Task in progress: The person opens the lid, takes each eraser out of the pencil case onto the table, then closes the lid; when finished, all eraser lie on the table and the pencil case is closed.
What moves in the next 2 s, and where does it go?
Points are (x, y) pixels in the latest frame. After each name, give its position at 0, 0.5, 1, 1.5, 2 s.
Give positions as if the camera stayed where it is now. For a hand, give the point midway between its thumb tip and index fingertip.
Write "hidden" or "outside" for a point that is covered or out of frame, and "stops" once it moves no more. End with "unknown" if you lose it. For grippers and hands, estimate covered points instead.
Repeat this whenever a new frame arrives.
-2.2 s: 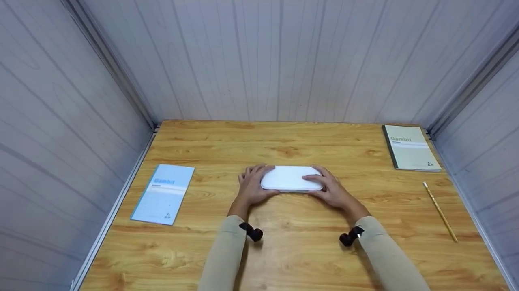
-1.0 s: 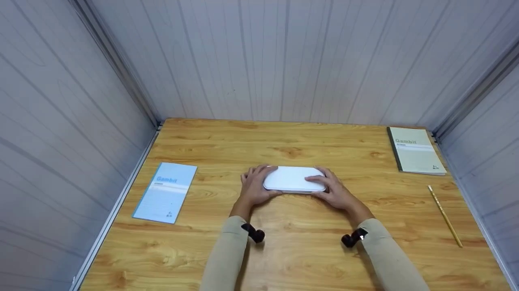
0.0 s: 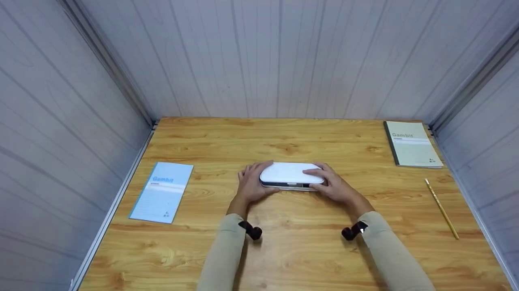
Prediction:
right hand: (305, 177) (309, 171) (316, 165) (315, 158) (315, 152)

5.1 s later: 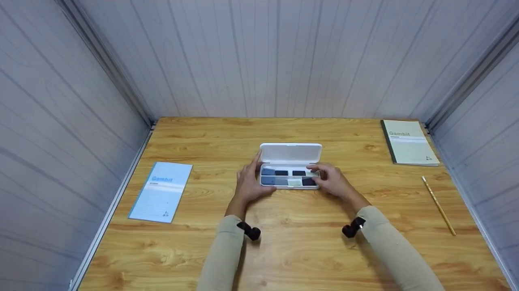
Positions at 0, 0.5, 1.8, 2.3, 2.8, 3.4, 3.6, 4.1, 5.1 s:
pale green eraser: (311, 173) (312, 173) (315, 170) (320, 165) (327, 165) (346, 164) (352, 164) stops
right hand: (308, 172) (306, 174) (313, 169) (317, 165) (326, 164) (344, 162) (350, 161) (354, 164) (351, 161)

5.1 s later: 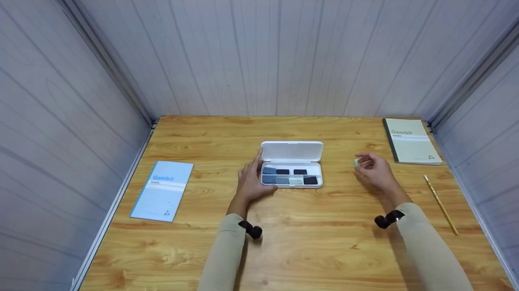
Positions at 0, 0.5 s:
right hand: (353, 160) (332, 162)

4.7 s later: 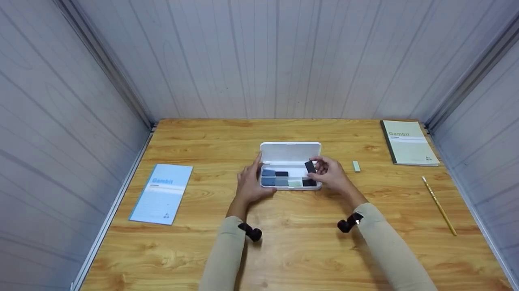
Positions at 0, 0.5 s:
black eraser: (311, 167) (325, 165)
right hand: (307, 166) (322, 165)

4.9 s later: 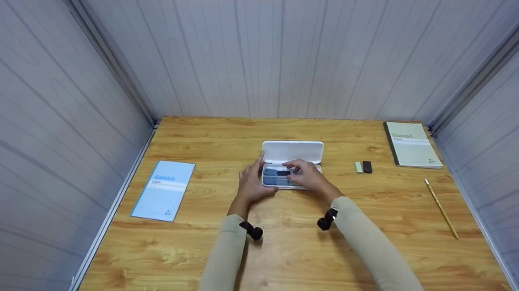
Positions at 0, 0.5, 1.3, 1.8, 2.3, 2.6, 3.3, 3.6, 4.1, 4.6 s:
black eraser: (283, 173) (283, 173) (286, 171) (287, 169) (291, 163) (292, 164) (310, 164) (323, 163) (345, 161) (367, 162)
right hand: (283, 169) (279, 171) (279, 172) (282, 169) (289, 163) (289, 163) (306, 164) (319, 162) (343, 160) (363, 161)

